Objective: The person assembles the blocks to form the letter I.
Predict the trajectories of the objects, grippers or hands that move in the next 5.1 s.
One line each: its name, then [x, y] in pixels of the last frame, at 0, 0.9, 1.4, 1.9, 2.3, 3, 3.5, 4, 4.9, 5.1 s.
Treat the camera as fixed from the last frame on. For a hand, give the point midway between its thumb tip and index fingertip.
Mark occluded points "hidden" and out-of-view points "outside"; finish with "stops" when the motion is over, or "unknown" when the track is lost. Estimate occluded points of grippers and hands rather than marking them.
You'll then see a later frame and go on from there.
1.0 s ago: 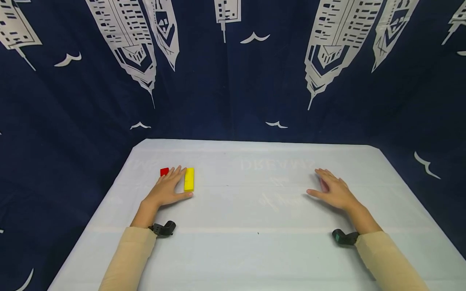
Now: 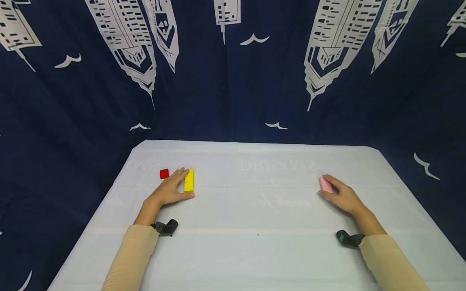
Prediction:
yellow rectangular block: [189, 180] [189, 180] [189, 180] [190, 180] [192, 179] [203, 179] [211, 178] [220, 179] [231, 179] [232, 179]
left hand: [197, 182] [198, 180] [197, 180] [198, 181] [200, 180] [210, 180] [219, 179] [227, 180] [238, 180] [240, 180]

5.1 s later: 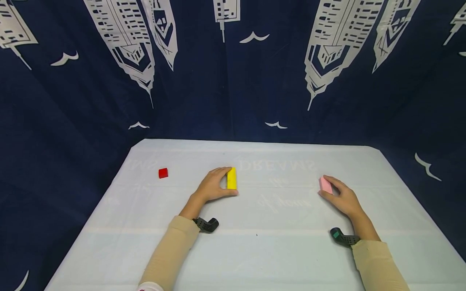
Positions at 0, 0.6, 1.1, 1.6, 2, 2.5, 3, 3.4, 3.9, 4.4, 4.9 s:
yellow rectangular block: [232, 179] [240, 181] [245, 182] stops
pink rectangular block: [325, 185] [325, 185] [325, 185] [325, 185] [325, 185] [325, 186] [325, 186] [325, 185] [318, 185] [309, 185] [299, 187]
left hand: [240, 180] [248, 182] [253, 183] [253, 183] [251, 178] stops

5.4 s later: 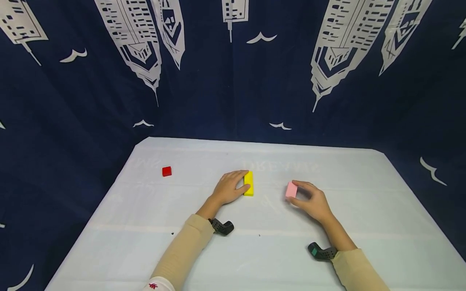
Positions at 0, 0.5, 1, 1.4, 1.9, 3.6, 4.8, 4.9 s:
pink rectangular block: [291, 191] [282, 192] [270, 195] [261, 199] [254, 201] [248, 206] stops
right hand: [295, 191] [285, 193] [274, 196] [265, 199] [257, 202] [251, 207] stops

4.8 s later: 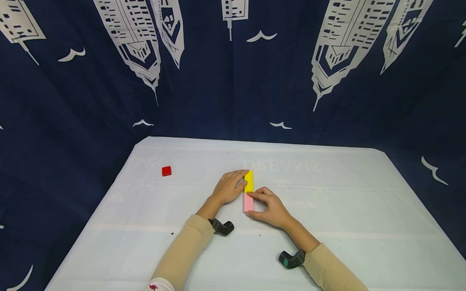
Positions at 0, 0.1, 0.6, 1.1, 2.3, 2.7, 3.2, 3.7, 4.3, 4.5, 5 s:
right hand: [252, 204] [252, 204] [253, 201] [253, 192] stops

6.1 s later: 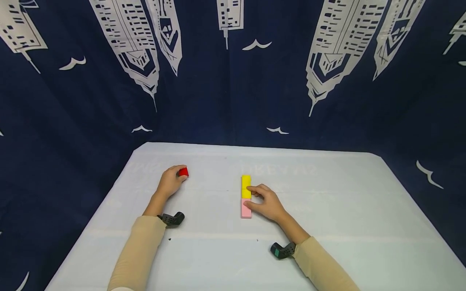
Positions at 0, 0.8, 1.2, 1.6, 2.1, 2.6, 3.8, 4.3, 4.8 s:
small red cube: [183, 172] [203, 168] [211, 167] [216, 169] [222, 166] [230, 166] [241, 167] [244, 167] [247, 166]
left hand: [191, 172] [211, 168] [218, 167] [224, 168] [230, 166] [238, 166] [248, 167] [252, 166] [255, 166]

